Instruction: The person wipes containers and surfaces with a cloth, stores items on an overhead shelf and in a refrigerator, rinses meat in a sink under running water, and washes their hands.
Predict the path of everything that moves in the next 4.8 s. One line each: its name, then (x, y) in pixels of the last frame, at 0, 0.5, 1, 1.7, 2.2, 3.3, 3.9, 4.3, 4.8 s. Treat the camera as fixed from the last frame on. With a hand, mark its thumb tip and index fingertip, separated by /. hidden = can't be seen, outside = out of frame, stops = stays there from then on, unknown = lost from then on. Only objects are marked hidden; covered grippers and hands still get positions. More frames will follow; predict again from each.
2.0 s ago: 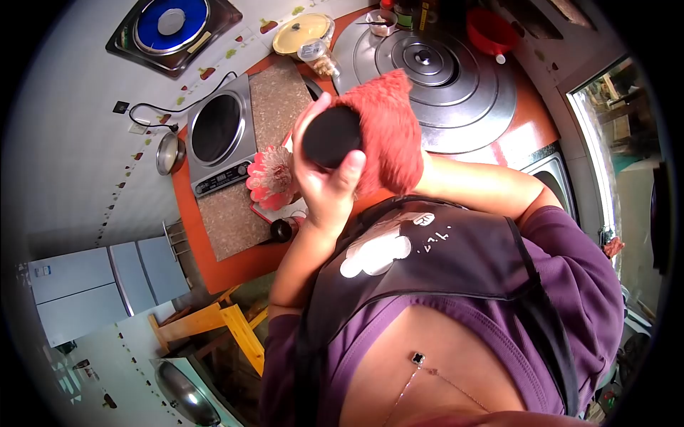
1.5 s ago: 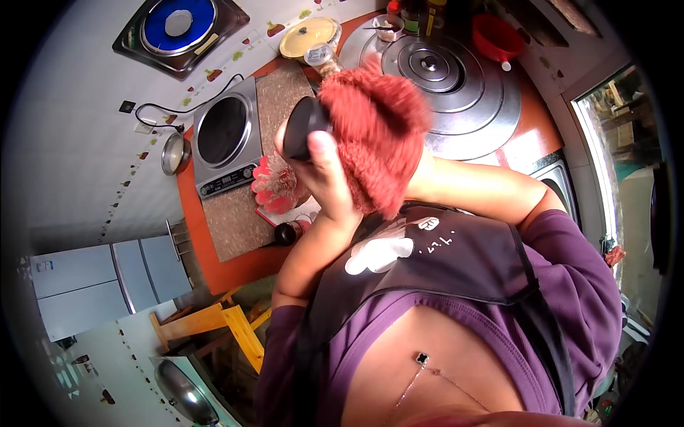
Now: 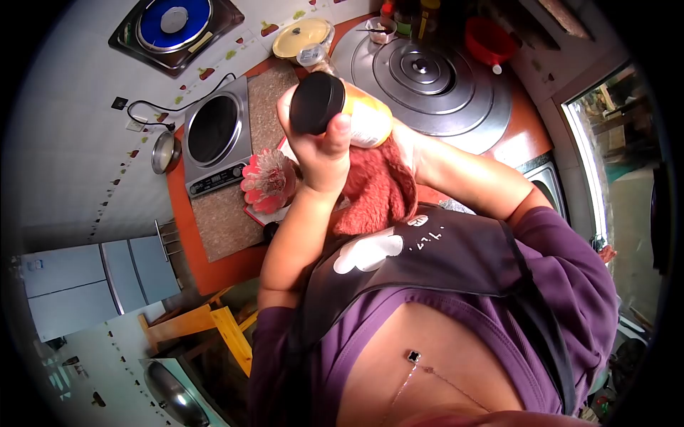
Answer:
spice jar with black lid: (342, 111) (327, 126) (388, 163) (252, 210) (226, 236) (225, 228) stops
red cloth: (376, 187) (370, 92) (384, 110) (407, 150) (418, 157) (406, 167) stops
red tray with lotus bowl and two cups: (273, 201) (273, 201) (273, 201) (273, 201) (273, 201) (272, 191) (275, 193) (281, 193) (283, 186)
left hand: (344, 122)/(309, 83) (364, 151)/(304, 95) (398, 196)/(370, 138) (297, 211)/(233, 191) (227, 227)/(215, 240) (278, 235)/(283, 235) (286, 238)/(290, 234) stops
right hand: (344, 108)/(323, 121) (356, 107)/(340, 99) (373, 132)/(359, 138) (378, 116)/(365, 118) (414, 161)/(415, 160) (339, 161)/(332, 160) (334, 153)/(333, 156) (340, 159)/(340, 165) (339, 166)/(333, 164)

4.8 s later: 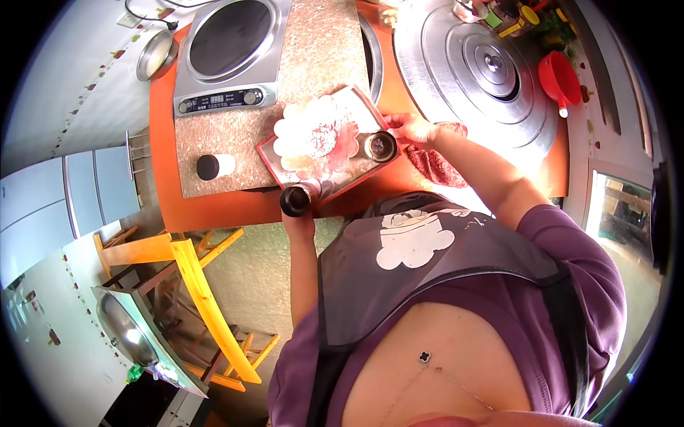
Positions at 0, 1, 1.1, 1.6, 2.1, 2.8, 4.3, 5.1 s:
red tray with lotus bowl and two cups: (328, 146) (586, 129) (625, 129) hidden hidden hidden hidden hidden
left hand: (291, 195)/(294, 188) (385, 25)/(405, 24) outside unknown
right hand: (385, 133)/(375, 127) (569, 147)/(564, 137) (607, 146)/(602, 138) unknown

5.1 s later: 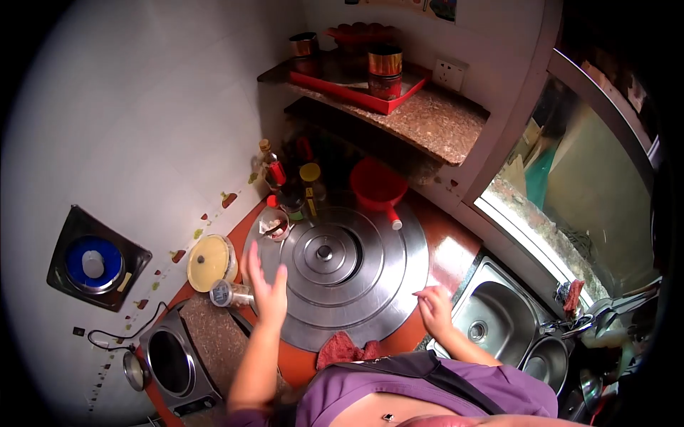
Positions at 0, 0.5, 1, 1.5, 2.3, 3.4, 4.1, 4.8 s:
red cloth: (347, 350) (347, 350) (342, 347) (308, 355) (397, 269) (359, 302) (372, 318) (372, 318)
clear jar with white lid: (231, 295) (231, 295) (231, 295) (231, 295) (229, 292) (323, 359) (440, 189) (412, 142)
left hand: (284, 268)/(254, 244) (226, 417)/(219, 409) outside outside (242, 297)/(215, 300) (333, 376)/(305, 353) (322, 379)/(285, 353) (292, 387)/(270, 372)
right hand: (420, 300)/(418, 297) (375, 360)/(376, 358) (339, 379)/(325, 374) (332, 372)/(307, 365) (387, 300)/(388, 274) (353, 324)/(351, 308) (426, 209)/(446, 191) (398, 152)/(406, 142)

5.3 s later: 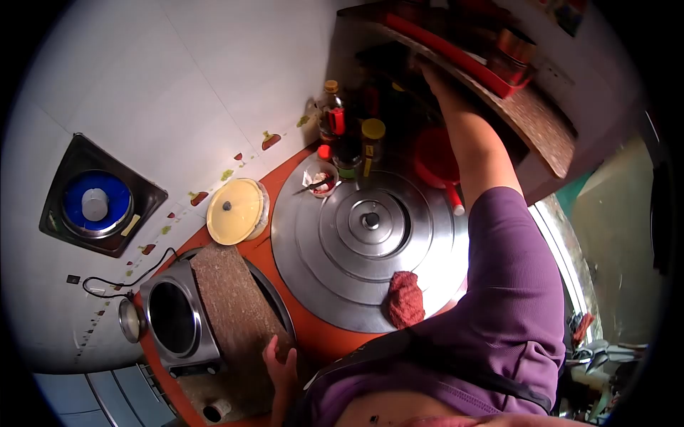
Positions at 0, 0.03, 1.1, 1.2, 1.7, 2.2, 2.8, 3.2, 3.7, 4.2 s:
dark jar with green label: (347, 160) (347, 160) (347, 160) (347, 154) (408, 80) (404, 61) (412, 47) hidden hidden hidden
small bottle with red cap: (325, 155) (325, 155) (325, 155) (325, 155) (325, 155) (325, 155) (325, 155) (325, 155) (348, 178) (376, 210)
left hand: (293, 352)/(276, 338) (293, 350)/(277, 336) (289, 345)/(278, 330) (288, 347)/(277, 333) (299, 341)/(290, 327) (303, 345)/(293, 332) (297, 340)/(288, 327) (298, 338)/(289, 325) (295, 346)/(286, 333) (305, 350)/(297, 336)
right hand: (410, 56)/(412, 54) (407, 53)/(409, 51) (344, 161)/(354, 132) (340, 164)/(350, 129) (407, 83)/(429, 63) (387, 44)/(425, 33) (396, 40)/(406, 30) (352, 165)/(352, 152) (355, 180)/(360, 168) (407, 176)/(397, 186)

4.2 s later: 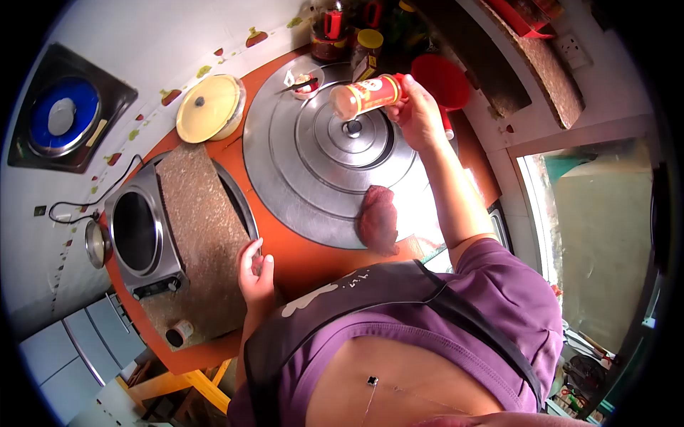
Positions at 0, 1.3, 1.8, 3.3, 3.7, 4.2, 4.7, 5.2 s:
small bottle with red cap: (370, 95) (270, 281) (259, 260) (257, 247) (258, 244) (264, 242) (253, 244) (256, 243)
small yellow and white box: (364, 68) (369, 77) (391, 52) (353, 77) (344, 63) stops
clear jar with yellow lid: (368, 48) (368, 48) (368, 48) (368, 48) (368, 46) outside outside outside
left hand: (269, 258)/(261, 242) (284, 289)/(259, 272) (273, 266)/(252, 250) (270, 251)/(252, 238) (273, 247)/(252, 234) (280, 247)/(259, 232) (269, 246)/(250, 236) (271, 247)/(253, 234)
right hand: (407, 73)/(393, 82) (360, 93)/(379, 74) (395, 51)/(403, 52) (365, 88)/(368, 74) (361, 51)/(379, 26) outside outside outside

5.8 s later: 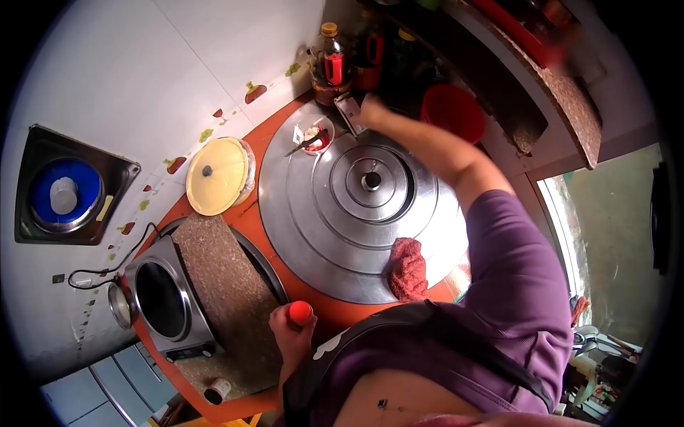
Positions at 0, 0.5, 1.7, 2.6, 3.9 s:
red cloth: (407, 269) (407, 269) (407, 269) (407, 269) (275, 196)
small bottle with red cap: (298, 315) (296, 318) (291, 330) (292, 328) (295, 422)
small yellow and white box: (351, 114) (398, 31) hidden hidden hidden
small clear cup with dark utensil: (314, 136) (314, 136) (319, 131) (461, 25) hidden
left hand: (314, 319)/(294, 307) (312, 321)/(290, 309) (308, 332)/(285, 321) (309, 332)/(286, 320) (309, 419)/(288, 420)
right hand: (350, 120)/(370, 97) (387, 49)/(409, 31) (330, 148)/(334, 143) (460, 38)/(469, 30) (276, 212)/(273, 195)

